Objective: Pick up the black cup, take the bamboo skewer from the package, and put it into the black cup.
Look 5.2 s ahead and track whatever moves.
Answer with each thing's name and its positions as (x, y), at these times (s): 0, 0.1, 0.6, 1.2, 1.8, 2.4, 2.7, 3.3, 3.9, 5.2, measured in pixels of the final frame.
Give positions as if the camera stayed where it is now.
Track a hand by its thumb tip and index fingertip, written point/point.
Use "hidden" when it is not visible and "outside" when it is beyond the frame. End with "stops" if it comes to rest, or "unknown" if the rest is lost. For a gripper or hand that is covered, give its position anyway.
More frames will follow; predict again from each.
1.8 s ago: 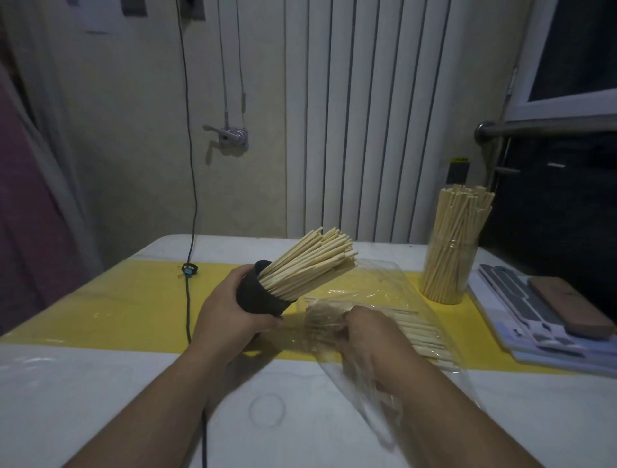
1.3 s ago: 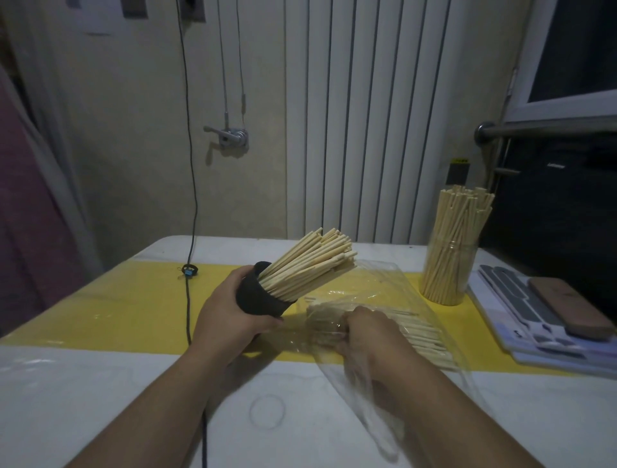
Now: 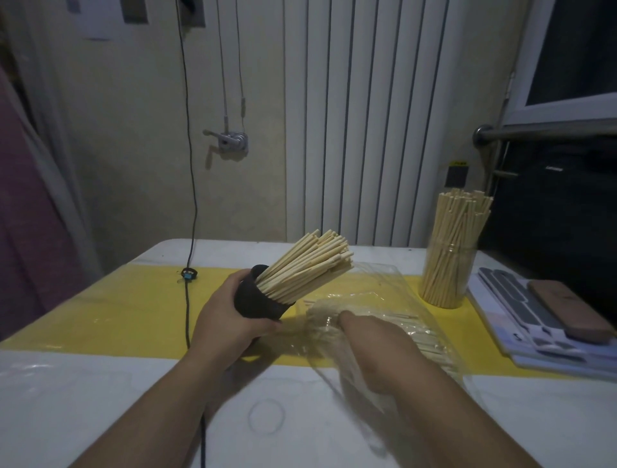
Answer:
black cup: (257, 296) (257, 296) (256, 296) (259, 298) (266, 306) (265, 305) (267, 305) (266, 304) (259, 297) (258, 297)
small bunch of bamboo skewers: hidden hidden (405, 295) (396, 260) (356, 280) (330, 284) hidden hidden hidden hidden
left hand: (282, 327)/(263, 276) (282, 327)/(264, 276) (280, 325)/(260, 274) (280, 332)/(267, 275) (284, 346)/(283, 281) (283, 343)/(283, 284) (286, 341)/(285, 280) (286, 339)/(283, 279) (281, 327)/(266, 272) (281, 325)/(264, 272)
right hand: (348, 345)/(337, 316) (349, 337)/(341, 318) (353, 281)/(379, 305) (391, 240)/(380, 243) (362, 253)/(356, 271) (371, 245)/(358, 249) (341, 271)/(328, 253) (363, 259)/(347, 242) (357, 345)/(343, 362) (340, 351)/(339, 339)

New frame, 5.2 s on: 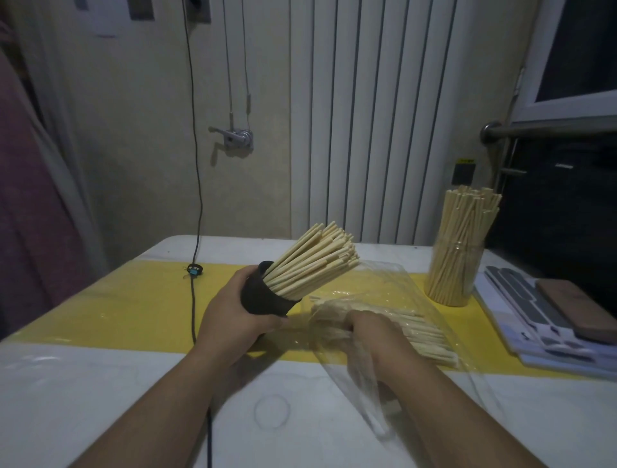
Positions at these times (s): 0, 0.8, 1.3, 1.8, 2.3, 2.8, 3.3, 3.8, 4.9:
small bunch of bamboo skewers: hidden hidden (407, 312) (418, 286) (402, 258) (351, 280) (335, 286) hidden hidden
left hand: (286, 321)/(270, 268) (286, 321)/(269, 270) (285, 320)/(263, 269) (286, 320)/(263, 269) (287, 331)/(277, 276) (289, 337)/(284, 276) (291, 339)/(288, 278) (289, 337)/(285, 277) (283, 324)/(269, 268)
right hand: (345, 348)/(344, 336) (349, 323)/(345, 324) (353, 297)/(380, 311) (398, 240)/(393, 266) (402, 229)/(391, 241) (338, 262)/(343, 268) (325, 275)/(353, 260) (360, 261)/(336, 258) (379, 292)/(372, 306)

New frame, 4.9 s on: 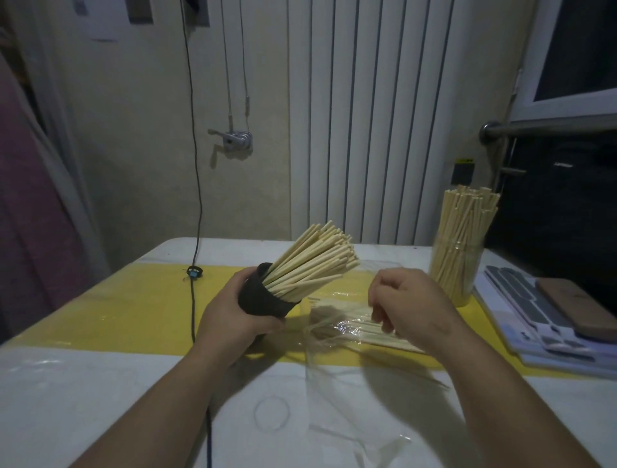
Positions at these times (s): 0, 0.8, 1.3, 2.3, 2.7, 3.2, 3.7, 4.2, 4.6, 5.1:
small bunch of bamboo skewers: hidden hidden hidden hidden hidden hidden hidden (409, 306) (411, 269) (411, 251)
right hand: (378, 293)/(371, 307) (345, 336)/(341, 333) (345, 333)/(340, 325) (348, 335)/(339, 333) (337, 346)/(338, 333) (340, 344)/(346, 341) (349, 337)/(351, 339) (357, 290)/(383, 306) (406, 246)/(403, 272) (413, 230)/(395, 231)

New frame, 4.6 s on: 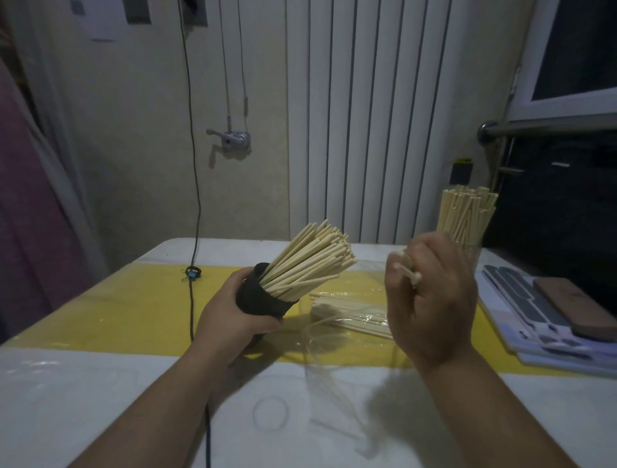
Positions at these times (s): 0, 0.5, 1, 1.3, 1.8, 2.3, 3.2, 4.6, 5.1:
black cup: (259, 294) (262, 296) (264, 299) (267, 301) (272, 304) (267, 300) (268, 301) (263, 297) (262, 297)
small bunch of bamboo skewers: (409, 269) (409, 251) (358, 270) (347, 278) (333, 284) hidden hidden hidden hidden
left hand: (282, 325)/(265, 271) (282, 327)/(269, 275) (286, 332)/(277, 275) (287, 336)/(283, 276) (288, 339)/(288, 281) (286, 336)/(284, 277) (287, 338)/(286, 276) (285, 328)/(272, 274) (283, 327)/(271, 275)
right hand: (404, 246)/(401, 271) (411, 230)/(394, 231) (357, 248)/(350, 260) (335, 265)/(346, 252) (344, 259)/(341, 267) (352, 260)/(335, 244) (394, 279)/(381, 280) (353, 332)/(342, 326) (352, 335)/(337, 328)

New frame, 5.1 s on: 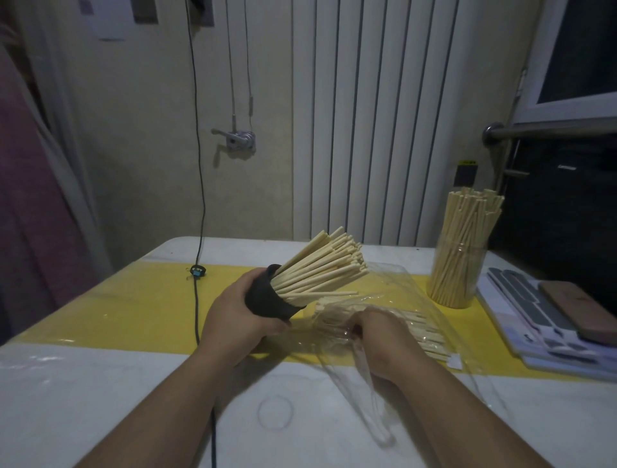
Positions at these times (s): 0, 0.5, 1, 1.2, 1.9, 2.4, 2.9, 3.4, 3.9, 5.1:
small bunch of bamboo skewers: hidden hidden hidden hidden (411, 319) (415, 297) (386, 272) (348, 285) hidden hidden
left hand: (288, 327)/(277, 275) (289, 328)/(279, 272) (289, 328)/(279, 272) (290, 329)/(279, 272) (288, 325)/(273, 273) (287, 327)/(274, 272) (291, 332)/(281, 276) (296, 343)/(296, 280) (292, 337)/(288, 278) (288, 329)/(276, 275)
right hand: (356, 335)/(341, 329) (355, 336)/(343, 332) (358, 346)/(357, 343) (354, 349)/(349, 339) (378, 313)/(376, 318) (407, 243)/(407, 274) (378, 241)/(361, 266) (327, 281)/(349, 245) (365, 263)/(347, 236) (350, 352)/(339, 332)

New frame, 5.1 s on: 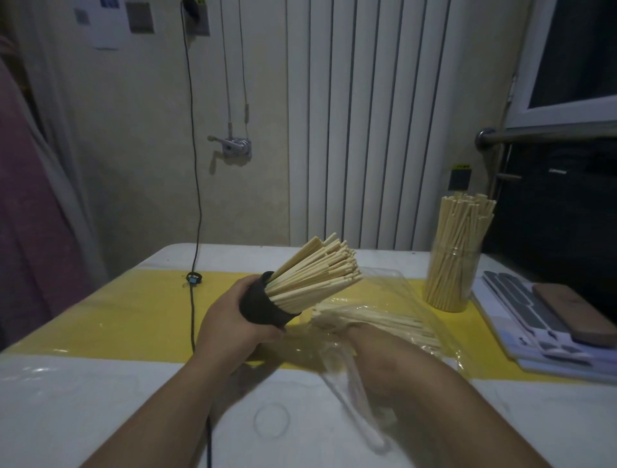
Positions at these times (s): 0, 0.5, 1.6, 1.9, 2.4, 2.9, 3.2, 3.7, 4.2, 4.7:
small bunch of bamboo skewers: hidden hidden hidden hidden (399, 345) (399, 292) (395, 292) (396, 274) (397, 276) (363, 286)
left hand: (283, 336)/(271, 281) (285, 335)/(271, 277) (283, 334)/(271, 278) (283, 334)/(270, 280) (284, 332)/(269, 278) (282, 330)/(265, 278) (282, 330)/(265, 277) (285, 335)/(272, 280) (286, 338)/(277, 281) (288, 346)/(287, 281)
right hand: (346, 358)/(335, 338) (353, 340)/(338, 335) (342, 349)/(339, 348) (352, 353)/(354, 358) (342, 351)/(367, 352) (361, 272)/(384, 304) (389, 251)/(395, 280) (384, 246)/(367, 264) (389, 243)/(370, 267) (356, 259)/(349, 279)

